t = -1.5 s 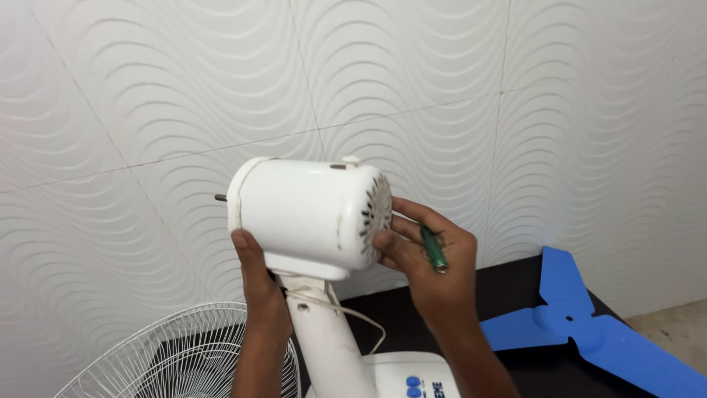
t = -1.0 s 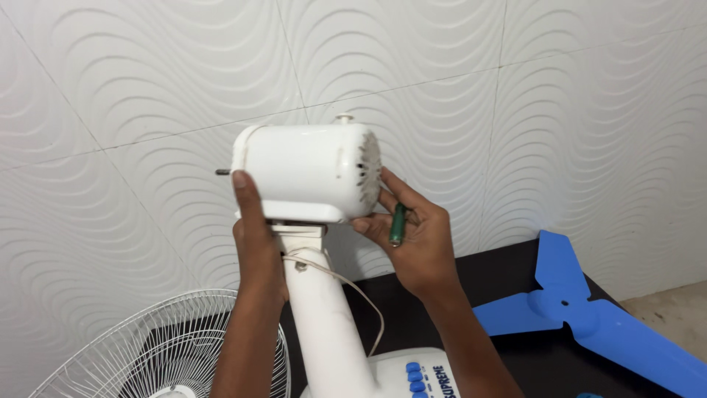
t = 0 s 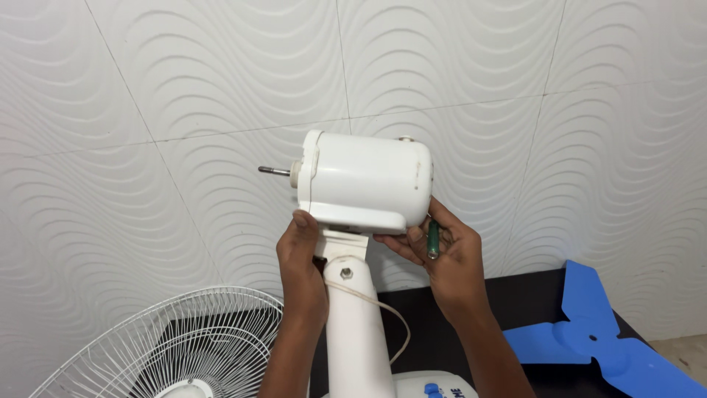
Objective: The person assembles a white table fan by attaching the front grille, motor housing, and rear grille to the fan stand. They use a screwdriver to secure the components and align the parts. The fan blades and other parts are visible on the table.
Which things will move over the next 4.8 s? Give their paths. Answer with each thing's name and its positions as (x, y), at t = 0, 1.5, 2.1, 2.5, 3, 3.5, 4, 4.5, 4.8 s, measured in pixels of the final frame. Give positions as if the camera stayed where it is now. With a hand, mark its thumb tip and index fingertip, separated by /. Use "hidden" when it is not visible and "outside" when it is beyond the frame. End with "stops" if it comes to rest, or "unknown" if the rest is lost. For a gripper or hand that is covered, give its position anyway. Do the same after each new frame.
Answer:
white table fan motor head on stand: (365, 182) (363, 222) (349, 224) (343, 221) (340, 223) (336, 220) (329, 217) stops
green-handled screwdriver: (433, 238) hidden (521, 311) (469, 309) (451, 326) (416, 320) (438, 286) (415, 308) (409, 300)
left hand: (299, 214)/(334, 217) (390, 279)/(314, 239) (386, 282)/(313, 262) (381, 277)/(309, 264) (378, 279)/(304, 265) (378, 275)/(297, 264) (376, 276)/(292, 264) (371, 277)/(292, 266) (370, 282)/(293, 270)
right hand: (405, 220)/(406, 189) (430, 223)/(418, 195) (475, 290)/(454, 273) (438, 296)/(416, 291) (418, 306)/(397, 295) (385, 318)/(375, 286) (401, 285)/(380, 269) (388, 311)/(379, 287) (380, 303)/(375, 284)

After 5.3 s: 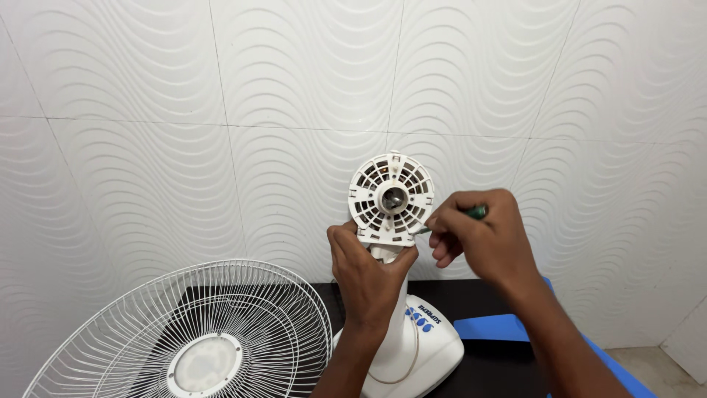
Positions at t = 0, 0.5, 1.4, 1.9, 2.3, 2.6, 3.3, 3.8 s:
white table fan motor head on stand: (391, 199) (389, 194) (383, 200) (411, 211) (415, 213) (416, 214) (414, 211) (398, 210)
green-handled screwdriver: (458, 218) (460, 222) (477, 241) (483, 204) (480, 193) (479, 189) (476, 199) hidden
left hand: (413, 244)/(363, 228) (414, 240)/(359, 221) (408, 243)/(359, 220) (382, 251)/(365, 220) (374, 248)/(370, 220) (385, 248)/(375, 224) (381, 233)/(335, 176) (433, 248)/(357, 191)
right hand: (444, 215)/(429, 226) (459, 209)/(445, 219) (471, 228)/(450, 234) (489, 170)/(460, 180) (470, 167)/(441, 189) (463, 170)/(448, 184) (466, 165)/(440, 194) (444, 175)/(447, 184)

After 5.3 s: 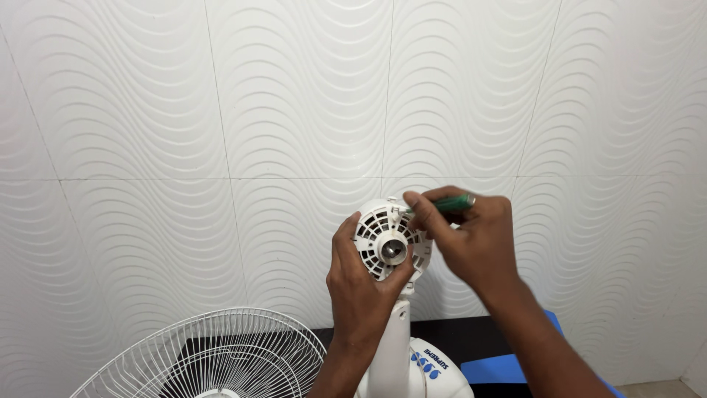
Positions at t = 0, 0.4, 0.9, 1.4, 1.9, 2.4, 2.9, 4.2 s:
green-handled screwdriver: (442, 205) (441, 202) (447, 192) (450, 196) (444, 228) (445, 214) (461, 268) (378, 262)
left hand: (410, 251)/(356, 214) (405, 249)/(352, 217) (407, 252)/(355, 215) (407, 252)/(355, 214) (407, 251)/(355, 212) (406, 253)/(357, 212) (374, 261)/(347, 218) (390, 291)/(343, 214)
right hand: (410, 198)/(412, 203) (416, 192)/(408, 200) (431, 179)/(421, 195) (431, 185)/(421, 198) (414, 218)/(410, 221) (416, 208)/(411, 218) (442, 251)/(425, 238) (390, 264)/(376, 257)

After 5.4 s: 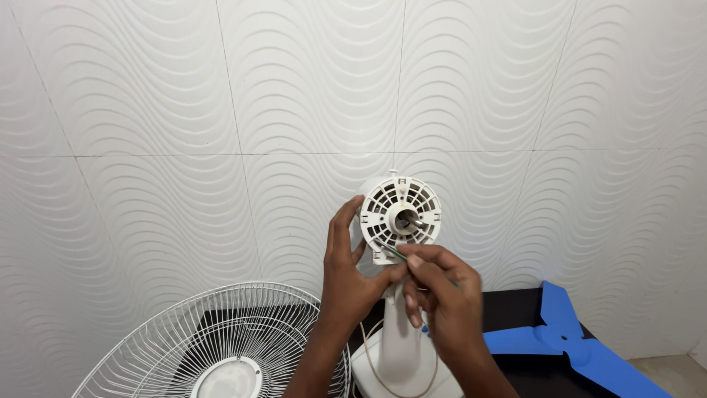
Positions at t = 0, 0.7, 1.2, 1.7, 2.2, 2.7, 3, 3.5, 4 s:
white table fan motor head on stand: (400, 219) (402, 219) (433, 224) (412, 222) (392, 219) (385, 225) (399, 234) (413, 233) (438, 224)
green-handled screwdriver: (411, 262) (464, 269) (466, 262) (469, 253) (471, 244) (462, 240) (457, 186) hidden hidden
left hand: (409, 265)/(360, 195) (424, 253)/(364, 202) (397, 251)/(377, 212) (377, 239)/(358, 235) (337, 236)/(360, 225) (343, 247)/(355, 235) (381, 271)/(364, 239) (400, 267)/(370, 218) (427, 242)/(386, 197)
right hand: (417, 260)/(402, 248) (460, 239)/(432, 242) (484, 254)/(453, 227) (463, 252)/(442, 219) (428, 254)/(440, 224) (436, 256)/(436, 218) (450, 260)/(442, 209) (470, 253)/(443, 211) (490, 237)/(458, 212)

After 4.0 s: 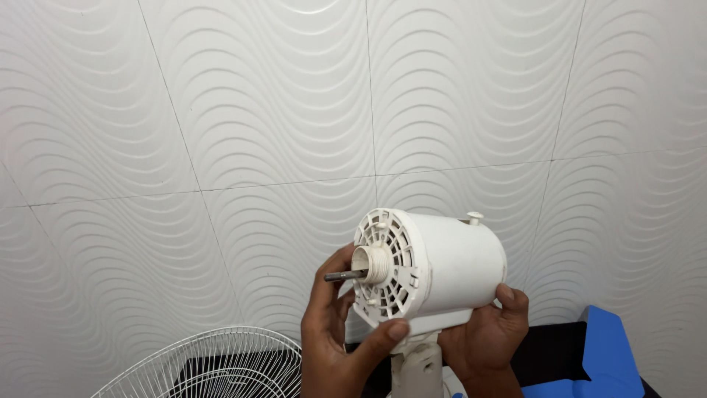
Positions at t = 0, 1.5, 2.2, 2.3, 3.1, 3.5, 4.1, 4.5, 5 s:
white table fan motor head on stand: (429, 270) (401, 271) (404, 271) (411, 272) (432, 267) (440, 276) (435, 269) (439, 266) (439, 272)
green-handled screwdriver: hidden (496, 277) (541, 301) (539, 304) (471, 313) (470, 324) (459, 351) (485, 309) (477, 313)
left hand: (404, 311)/(355, 241) (418, 282)/(377, 299) (377, 267)/(362, 267) (370, 264)/(365, 261) (345, 252)/(365, 235) (357, 257)/(371, 234) (359, 255)/(367, 231) (401, 312)/(363, 245) (408, 331)/(367, 250)
right hand: (501, 282)/(459, 243) (466, 270)/(478, 242) (504, 282)/(488, 278) (500, 283)/(487, 279) (433, 296)/(428, 288) (430, 307)/(429, 302) (424, 322)/(419, 302) (454, 294)/(440, 289) (437, 295)/(427, 295)

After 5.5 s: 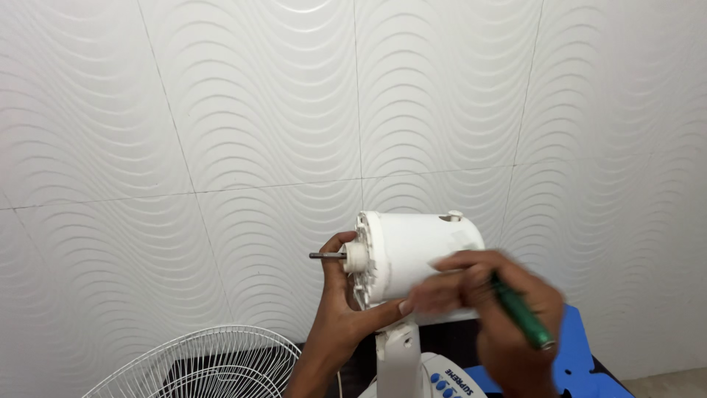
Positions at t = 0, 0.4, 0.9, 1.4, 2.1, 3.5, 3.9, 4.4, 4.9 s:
white table fan motor head on stand: (416, 254) (390, 260) (393, 250) (396, 249) (386, 268) (412, 246) (416, 245) (413, 246) (415, 241)
green-handled screwdriver: (511, 303) (438, 231) (430, 236) (432, 233) (425, 232) (448, 332) (434, 321) (434, 310) (416, 294)
left hand: (398, 302)/(352, 229) (414, 275)/(351, 202) (418, 283)/(368, 230) (415, 288)/(369, 214) (430, 204)/(397, 232) (393, 265)/(352, 200) (375, 256)/(352, 217) (398, 305)/(377, 256) (394, 288)/(386, 264)
right hand: (464, 257)/(440, 258) (417, 304)/(424, 230) (403, 320)/(416, 229) (397, 314)/(415, 227) (397, 317)/(404, 206) (453, 344)/(434, 290) (419, 321)/(405, 301) (424, 313)/(410, 287) (411, 303)/(420, 296)

